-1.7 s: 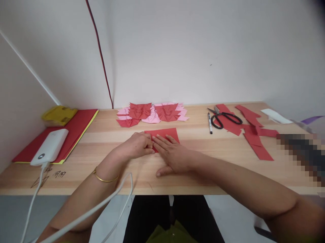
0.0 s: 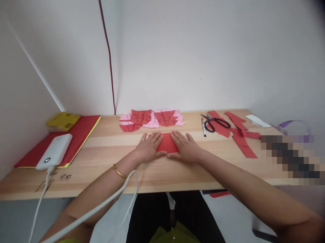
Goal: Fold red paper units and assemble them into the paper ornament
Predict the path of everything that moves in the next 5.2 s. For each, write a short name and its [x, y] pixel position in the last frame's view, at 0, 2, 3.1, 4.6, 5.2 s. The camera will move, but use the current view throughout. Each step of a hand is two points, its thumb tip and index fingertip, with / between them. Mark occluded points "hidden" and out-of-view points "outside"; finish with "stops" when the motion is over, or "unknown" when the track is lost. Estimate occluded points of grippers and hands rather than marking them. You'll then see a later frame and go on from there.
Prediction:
red paper sheet: [167, 142] [158, 141] [156, 145] [156, 146] [158, 147]
black-handled scissors: [214, 122] [193, 132] [184, 143] [178, 144] [180, 144]
left hand: [167, 153]/[164, 136] [156, 142]/[159, 132] [156, 137]/[156, 135] [160, 147]/[166, 143] [162, 150]/[167, 145]
right hand: [168, 155]/[170, 135] [191, 128]/[187, 124] [186, 150]/[180, 146] [182, 152]/[176, 150] [186, 151]/[179, 148]

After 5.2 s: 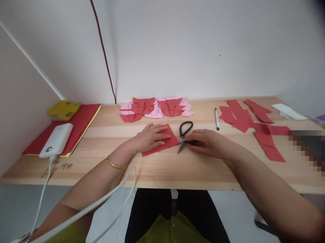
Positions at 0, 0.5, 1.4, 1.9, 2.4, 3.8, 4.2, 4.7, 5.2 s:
black-handled scissors: [185, 138] [185, 138] [183, 139] [181, 140] [179, 141] [177, 143] [176, 144] [173, 145] [170, 146]
right hand: [192, 146]/[183, 142] [192, 146]/[183, 142] [188, 148]/[181, 145] [186, 150]/[180, 147] [185, 151]/[178, 148] [183, 154]/[175, 150] [182, 155]/[174, 151] [179, 156]/[172, 152] [175, 158]/[169, 154]

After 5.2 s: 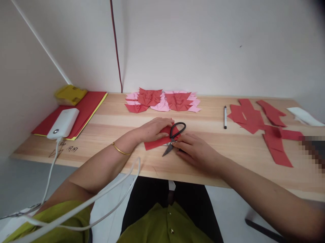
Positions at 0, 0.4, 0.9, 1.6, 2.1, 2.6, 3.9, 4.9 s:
black-handled scissors: [175, 139] [173, 141] [173, 141] [169, 142] [164, 144] [161, 145] [243, 121] [250, 119]
left hand: [168, 136]/[174, 128] [166, 135]/[170, 129] [155, 140]/[157, 135] [154, 140]/[157, 135] [154, 140]/[156, 135] [154, 140]/[157, 135] [153, 139]/[156, 134] [158, 138]/[154, 134]
right hand: [179, 151]/[173, 147] [178, 153]/[171, 149] [177, 153]/[171, 148] [173, 155]/[167, 150] [169, 157]/[163, 151] [166, 157]/[160, 153] [237, 128]/[236, 123] [180, 134]/[185, 138]

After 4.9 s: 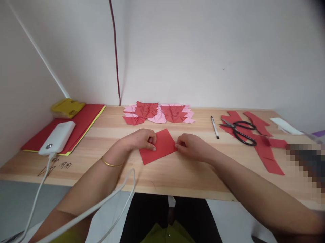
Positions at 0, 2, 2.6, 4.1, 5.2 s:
red paper sheet: [158, 146] [158, 147] [168, 131] [170, 129] [161, 123]
right hand: [178, 146]/[183, 149] [172, 154]/[167, 147] [185, 126]/[183, 131] [183, 130]/[182, 127] [178, 137]/[174, 134]

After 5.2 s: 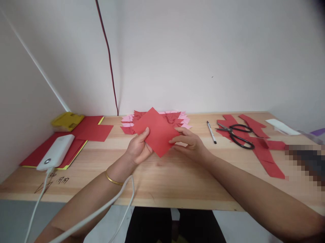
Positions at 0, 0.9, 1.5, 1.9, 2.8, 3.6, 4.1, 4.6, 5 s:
red paper sheet: [156, 132] [157, 130] [161, 134] [164, 133] [153, 124] [153, 124] [156, 127] [157, 127] [165, 132]
left hand: [150, 128]/[157, 124] [161, 137]/[160, 126] [165, 145]/[166, 136] [175, 140]/[172, 135] [163, 129]/[160, 126] [164, 130]/[160, 127] [168, 135]/[165, 132] [169, 135]/[165, 132] [177, 142]/[174, 134]
right hand: [174, 145]/[170, 143] [175, 139]/[175, 134] [175, 139]/[175, 145] [177, 137]/[177, 143] [172, 142]/[172, 143] [172, 142]/[174, 146] [172, 141]/[174, 144] [173, 140]/[174, 144] [178, 137]/[176, 140]

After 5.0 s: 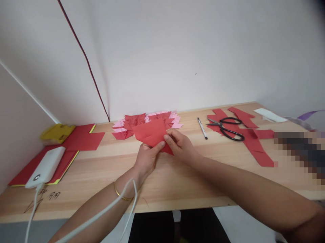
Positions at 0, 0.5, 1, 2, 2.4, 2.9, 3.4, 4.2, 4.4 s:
red paper sheet: [153, 134] [154, 134] [158, 131] [150, 133] [145, 130] [140, 128] [140, 128] [149, 132] [150, 132]
left hand: [165, 143]/[163, 135] [167, 144]/[164, 135] [156, 135]/[155, 138] [159, 138]/[157, 130] [155, 135]/[152, 129] [149, 131]/[146, 126] [149, 131]/[146, 127] [159, 138]/[156, 131] [155, 135]/[152, 129]
right hand: [166, 137]/[165, 141] [167, 137]/[167, 142] [170, 132]/[172, 137] [170, 131]/[168, 139] [162, 141]/[167, 146] [162, 141]/[165, 142] [163, 139]/[165, 143] [164, 139]/[166, 144] [166, 137]/[170, 144]

